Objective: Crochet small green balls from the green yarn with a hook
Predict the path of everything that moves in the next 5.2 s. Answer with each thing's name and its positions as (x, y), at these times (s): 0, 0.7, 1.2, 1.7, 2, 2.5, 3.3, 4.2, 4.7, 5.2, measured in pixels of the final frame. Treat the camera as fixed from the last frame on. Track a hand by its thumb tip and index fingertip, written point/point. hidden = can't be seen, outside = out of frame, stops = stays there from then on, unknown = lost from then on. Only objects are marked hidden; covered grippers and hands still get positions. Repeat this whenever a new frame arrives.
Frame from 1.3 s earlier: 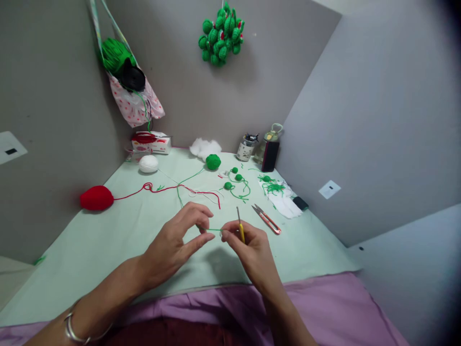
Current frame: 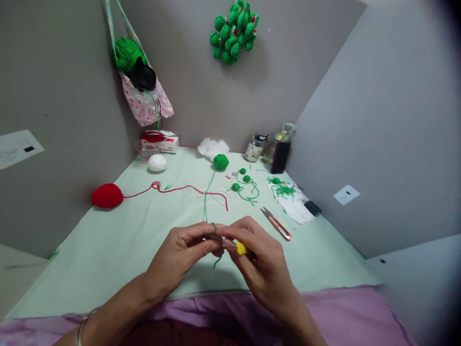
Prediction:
yellow-handled crochet hook: (240, 248) (277, 264) (252, 287) (267, 264) (264, 240) (262, 237) (244, 228) (256, 234) (253, 235) (270, 298)
green crochet piece in progress: (220, 242) (217, 238) (221, 245) (219, 248) (218, 248) (216, 250) (208, 246) (216, 251) (217, 259) (218, 248)
left hand: (223, 243)/(232, 236) (220, 235)/(218, 209) (223, 243)/(223, 213) (223, 248)/(226, 223) (222, 246)/(224, 228) (215, 247)/(220, 229) (210, 238)/(213, 229) (221, 247)/(224, 230) (221, 258)/(228, 237) (221, 248)/(222, 226)
right hand: (235, 242)/(217, 237) (251, 252)/(240, 248) (233, 261)/(220, 257) (239, 255)/(223, 251) (243, 242)/(231, 245) (244, 242)/(232, 245) (281, 211)/(276, 216) (247, 233)/(237, 236) (252, 230)/(240, 244) (236, 272)/(227, 258)

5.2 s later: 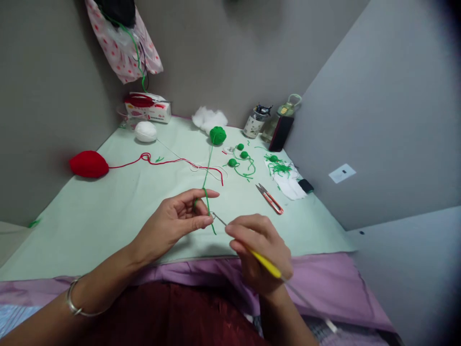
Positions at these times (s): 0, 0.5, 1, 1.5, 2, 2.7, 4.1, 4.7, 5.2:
yellow-handled crochet hook: (265, 263) (247, 264) (255, 202) (226, 258) (266, 217) (243, 270) (258, 227) (233, 268) (232, 263)
green crochet piece in progress: (212, 218) (214, 225) (216, 227) (216, 216) (214, 218) (216, 220) (222, 224) (217, 223) (220, 218)
left hand: (216, 218)/(218, 197) (217, 222)/(223, 198) (218, 224)/(225, 205) (220, 217)/(222, 197) (212, 215)/(220, 205) (217, 217)/(218, 194) (223, 226)/(227, 207) (220, 220)/(223, 201) (224, 222)/(225, 198)
right hand: (231, 240)/(223, 227) (225, 240)/(217, 229) (238, 208)/(231, 217) (221, 230)/(214, 220) (252, 214)/(243, 215) (225, 236)/(213, 228) (236, 221)/(226, 220) (225, 239)/(210, 233) (224, 233)/(213, 226)

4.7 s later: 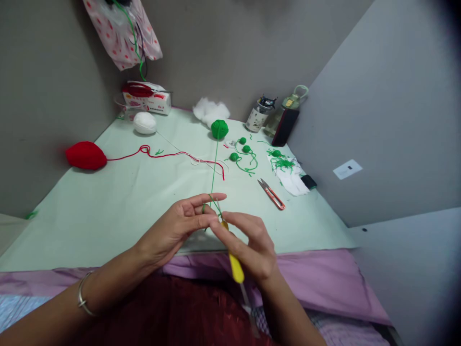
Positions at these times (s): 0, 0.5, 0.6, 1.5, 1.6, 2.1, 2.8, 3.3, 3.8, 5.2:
yellow-handled crochet hook: (235, 263) (235, 259) (254, 250) (270, 212) (271, 214) (278, 223) (277, 217) (268, 210) (282, 227) (234, 264)
green yarn ball: (220, 130) (220, 130) (220, 130) (220, 130) (222, 131) (223, 133) (224, 133) (223, 135) (224, 138) (218, 139)
right hand: (227, 234)/(212, 228) (226, 228)/(214, 220) (232, 226)/(222, 217) (251, 213)/(240, 214) (252, 215)/(238, 214) (250, 219)/(238, 216) (257, 213)/(246, 212) (253, 213)/(239, 214) (252, 221)/(239, 216) (228, 235)/(215, 226)

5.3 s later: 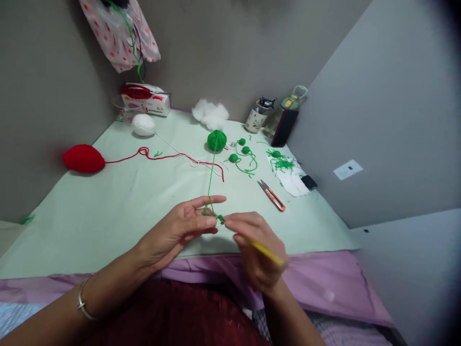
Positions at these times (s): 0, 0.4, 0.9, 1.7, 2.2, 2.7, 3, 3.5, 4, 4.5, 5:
yellow-handled crochet hook: (265, 252) (276, 220) (274, 237) (263, 223) (272, 220) (268, 254) (275, 223) (278, 227) (282, 222) (274, 222) (270, 226)
right hand: (235, 234)/(223, 225) (255, 217)/(244, 219) (248, 226)/(238, 219) (240, 219)/(229, 218) (248, 220)/(236, 216) (236, 235)/(223, 225) (251, 222)/(236, 221) (248, 224)/(234, 221) (255, 218)/(245, 216) (249, 222)/(235, 219) (243, 222)/(231, 217)

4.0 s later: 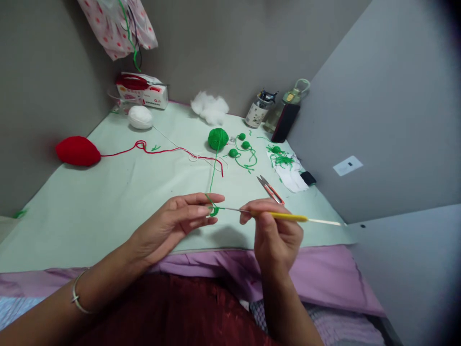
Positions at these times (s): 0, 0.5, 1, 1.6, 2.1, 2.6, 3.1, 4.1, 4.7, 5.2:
yellow-handled crochet hook: (285, 216) (276, 216) (272, 220) (265, 218) (232, 263) (242, 254) (265, 221) (252, 250) (272, 213) (271, 221)
green yarn ball: (218, 139) (218, 139) (218, 139) (218, 139) (218, 139) (218, 139) (218, 139) (212, 150) stops
green crochet piece in progress: (214, 210) (220, 218) (224, 217) (225, 221) (219, 217) (221, 213) (223, 221) (223, 217) (219, 218) (227, 217)
left hand: (216, 210)/(223, 199) (220, 213)/(225, 194) (223, 214)/(225, 188) (222, 217)/(227, 200) (221, 213)/(225, 191) (224, 214)/(227, 192) (222, 221)/(229, 200) (225, 213)/(226, 190) (221, 215)/(229, 197) (228, 215)/(229, 193)
right hand: (257, 212)/(247, 210) (250, 217)/(237, 214) (245, 217)/(232, 212) (246, 213)/(234, 213) (226, 235)/(212, 226) (228, 225)/(216, 220) (243, 215)/(233, 214) (229, 226)/(219, 216) (257, 212)/(246, 212) (247, 215)/(237, 212)

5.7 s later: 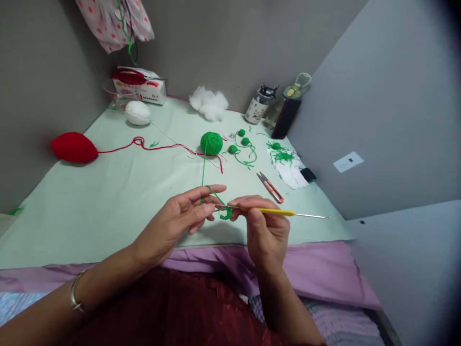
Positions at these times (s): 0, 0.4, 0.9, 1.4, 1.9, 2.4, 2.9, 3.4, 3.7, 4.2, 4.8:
yellow-handled crochet hook: (272, 211) (269, 205) (278, 228) (273, 206) (269, 234) (268, 213) (255, 266) (271, 239) (264, 223) (271, 207) (231, 259)
green crochet piece in progress: (226, 213) (222, 215) (219, 214) (220, 219) (224, 216) (220, 214) (219, 210) (216, 207) (226, 215) (216, 209) (220, 209)
left hand: (219, 204)/(226, 189) (223, 208)/(225, 191) (223, 211)/(225, 191) (221, 213)/(226, 191) (223, 214)/(229, 193) (221, 212)/(228, 197) (221, 206)/(223, 187) (220, 205)/(222, 187) (226, 212)/(223, 183) (218, 206)/(223, 191) (222, 208)/(223, 187)
right hand: (250, 208)/(238, 205) (253, 206)/(240, 207) (246, 221)/(234, 215) (256, 208)/(245, 210) (241, 218)/(231, 210) (244, 209)/(235, 208) (229, 230)/(219, 221) (240, 222)/(231, 211) (239, 214)/(228, 209) (256, 206)/(245, 206) (226, 229)/(213, 221)

